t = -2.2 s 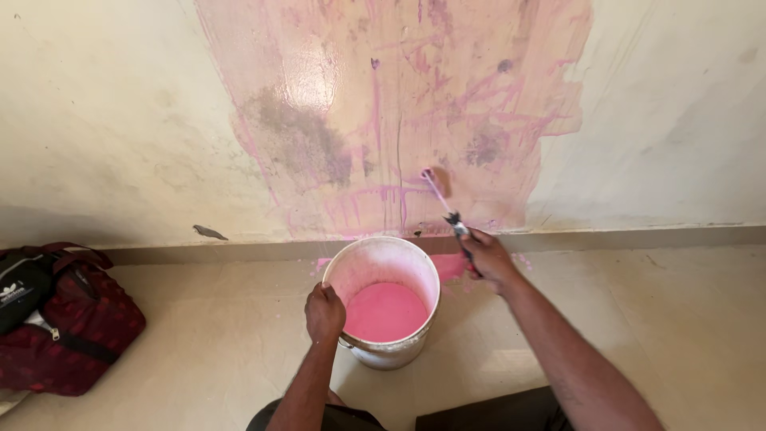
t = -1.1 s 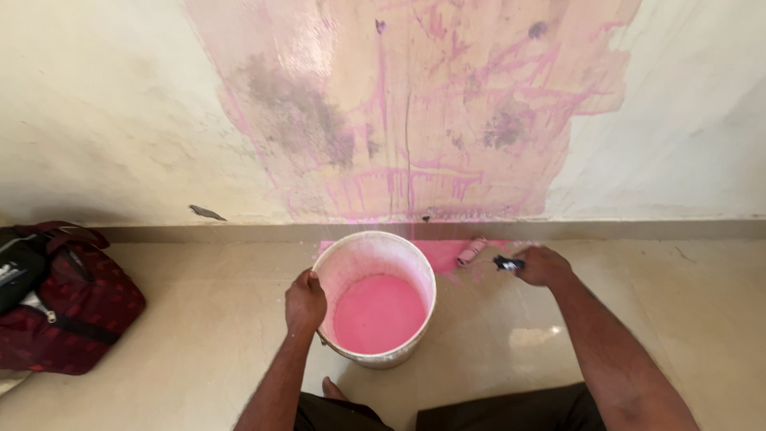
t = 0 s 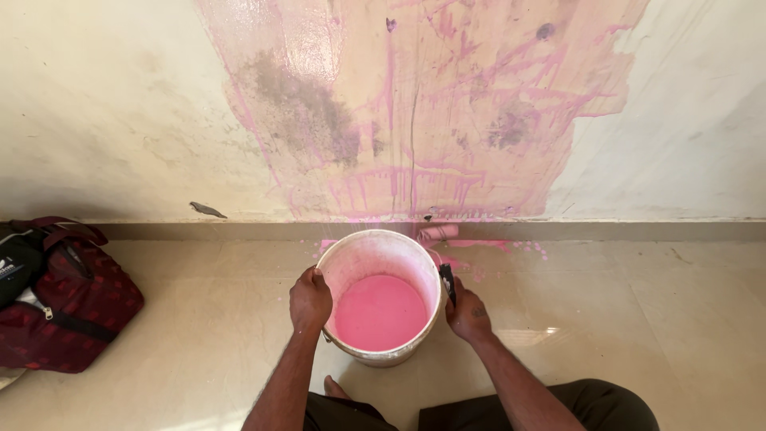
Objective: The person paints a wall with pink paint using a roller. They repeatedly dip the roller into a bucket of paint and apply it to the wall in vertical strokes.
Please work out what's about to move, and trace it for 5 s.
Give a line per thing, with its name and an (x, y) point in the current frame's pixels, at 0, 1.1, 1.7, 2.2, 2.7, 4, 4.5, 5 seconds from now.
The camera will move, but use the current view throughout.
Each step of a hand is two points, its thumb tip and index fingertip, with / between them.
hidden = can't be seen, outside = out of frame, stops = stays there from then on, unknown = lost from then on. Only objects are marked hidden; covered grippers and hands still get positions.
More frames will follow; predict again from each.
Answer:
small paint roller with black handle: (445, 271) (426, 42) (509, 175) (442, 110) outside outside (481, 70) (454, 75)
white bucket of pink paint: (378, 297) (388, 281) (386, 275) stops
left hand: (317, 270)/(321, 269) (332, 250)/(335, 252) stops
right hand: (447, 299)/(454, 275) (447, 106)/(444, 53) (523, 215)/(526, 179) (458, 153)/(462, 116) outside (481, 30)/outside (477, 124)/(500, 80) (460, 129)/(478, 86)

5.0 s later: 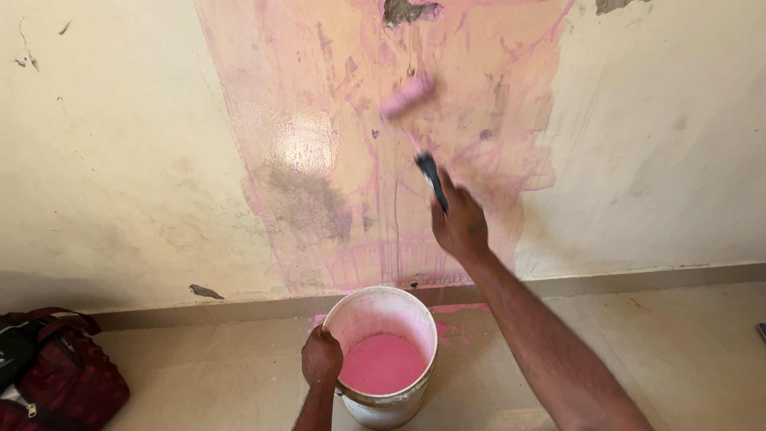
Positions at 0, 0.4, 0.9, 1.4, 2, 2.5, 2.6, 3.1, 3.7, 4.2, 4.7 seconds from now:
small paint roller with black handle: (424, 160) (433, 212) (417, 187) (546, 194) (327, 217) (379, 224) (411, 229) (524, 255) (378, 264) (477, 288) (453, 303)
right hand: (435, 202)/(444, 167) (449, 248)/(449, 214) (453, 207)/(433, 184) (577, 222)/(564, 194) (366, 223)/(334, 210) (413, 234)/(388, 221) (443, 241)/(422, 224) (551, 280)/(541, 252) (414, 272)/(388, 258) (497, 311)/(493, 284) (455, 328)/(463, 308)

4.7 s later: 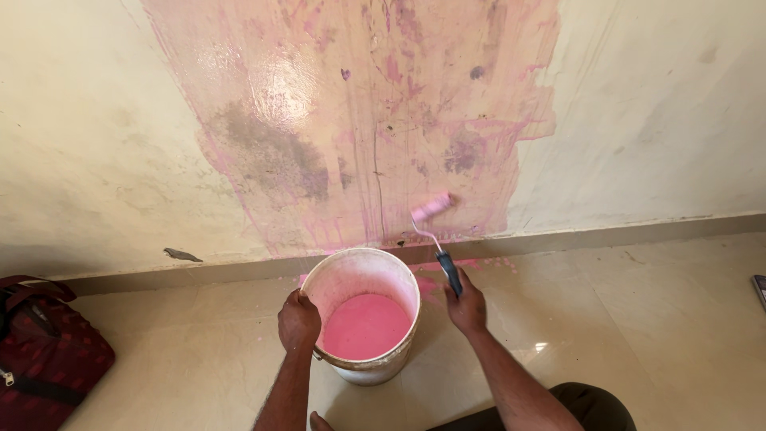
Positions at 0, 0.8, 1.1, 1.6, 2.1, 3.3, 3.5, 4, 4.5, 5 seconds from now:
small paint roller with black handle: (443, 257) outside (498, 90) (467, 254) (481, 208) (488, 229) (492, 266) (487, 288) (461, 320) (405, 311)
white bucket of pink paint: (361, 314) (364, 312) (364, 312) (359, 313) (357, 313) (355, 313) (354, 315) (356, 316) (334, 324) (321, 332)
left hand: (302, 293)/(306, 295) (307, 290)/(310, 292) (307, 291)/(311, 292) (302, 292)/(307, 296) (301, 293)/(306, 297) (298, 294)/(302, 295) (299, 297)/(303, 301) (299, 298)/(303, 300) (274, 307)/(276, 306) (261, 311)/(264, 312)
right hand: (444, 282)/(453, 262) (499, 1)/outside (487, 133)/(512, 103) (463, 274)/(479, 255) (475, 233)/(489, 217) (487, 255)/(500, 238) (495, 290)/(504, 283) (489, 298)/(495, 302) (472, 339)/(476, 327) (410, 329)/(409, 315)

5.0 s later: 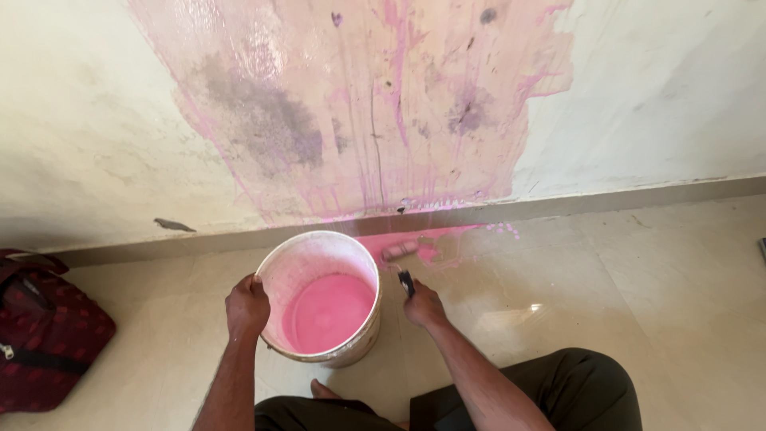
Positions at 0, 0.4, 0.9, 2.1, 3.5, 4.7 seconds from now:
small paint roller with black handle: (403, 275) (394, 264) (399, 267) (418, 98) (407, 151) (489, 180)
white bucket of pink paint: (320, 297) (321, 302) (324, 300) (360, 293) (360, 294) (374, 284)
left hand: (257, 276)/(261, 277) (257, 281)/(263, 282) (260, 280)/(264, 280) (299, 267)/(302, 267) (298, 267)/(301, 267) (314, 255)/(316, 255)
right hand: (409, 293)/(408, 279) (395, 288)/(404, 265) (399, 294)/(410, 268) (427, 154)/(441, 109) (418, 190)/(427, 158) (518, 202)/(506, 176)

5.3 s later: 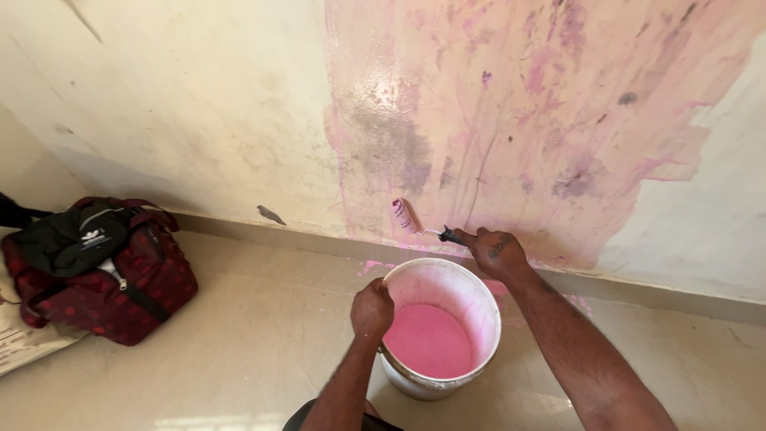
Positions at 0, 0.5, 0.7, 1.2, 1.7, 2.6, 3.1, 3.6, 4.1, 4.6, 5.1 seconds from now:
small paint roller with black handle: (446, 235) (518, 257) (548, 270) (495, 288) (451, 274) (482, 194) (537, 42) (501, 154) (478, 223) (497, 292) (510, 294)
white bucket of pink paint: (438, 327) (434, 322) (423, 322) (414, 335) (418, 347) (422, 333) (428, 324) (429, 324) (429, 327) (426, 332) (423, 333)
left hand: (384, 283)/(386, 284) (381, 280)/(383, 279) (370, 283)/(371, 282) (361, 292)/(364, 293) (361, 301)/(365, 301) (369, 288)/(372, 288) (377, 275)/(380, 278) (379, 275)/(381, 278) (378, 277)/(380, 279) (377, 282)/(379, 283) (374, 283)/(376, 285)
right hand: (480, 251)/(457, 230) (552, 271)/(527, 253) (585, 286)/(563, 266) (511, 290)/(507, 281) (460, 272)/(463, 268) (497, 198)/(500, 189) (553, 58)/(562, 28) unknown

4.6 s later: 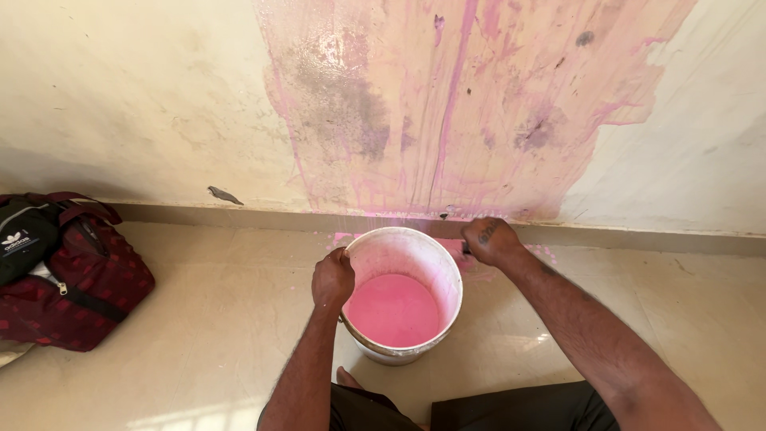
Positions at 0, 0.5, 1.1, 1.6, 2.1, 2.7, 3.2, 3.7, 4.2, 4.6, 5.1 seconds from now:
small paint roller with black handle: (466, 248) (478, 249) (479, 244) (485, 175) (417, 188) (458, 177) (544, 169) (394, 148) (367, 148) (505, 188) (572, 196)
white bucket of pink paint: (400, 295) (396, 296) (395, 296) (399, 292) (398, 292) (393, 289) (408, 286) (413, 285) (413, 285) (404, 284) (395, 285)
left hand: (346, 252)/(348, 252) (343, 253)/(345, 254) (342, 253)/(345, 254) (346, 249)/(348, 249) (345, 249)/(348, 250) (342, 245)/(344, 248) (360, 237)/(363, 238) (363, 240)/(365, 238) (364, 241)/(366, 239) (355, 240)/(359, 238) (350, 240)/(350, 239)
right hand: (474, 247)/(476, 244) (495, 254)/(486, 252) (491, 253)/(486, 247) (505, 194)/(509, 181) (435, 202)/(442, 189) (482, 195)/(492, 180) (571, 194)/(585, 186) (419, 169)/(429, 157) (393, 166)/(403, 150) (529, 209)/(543, 194) (597, 222)/(613, 210)

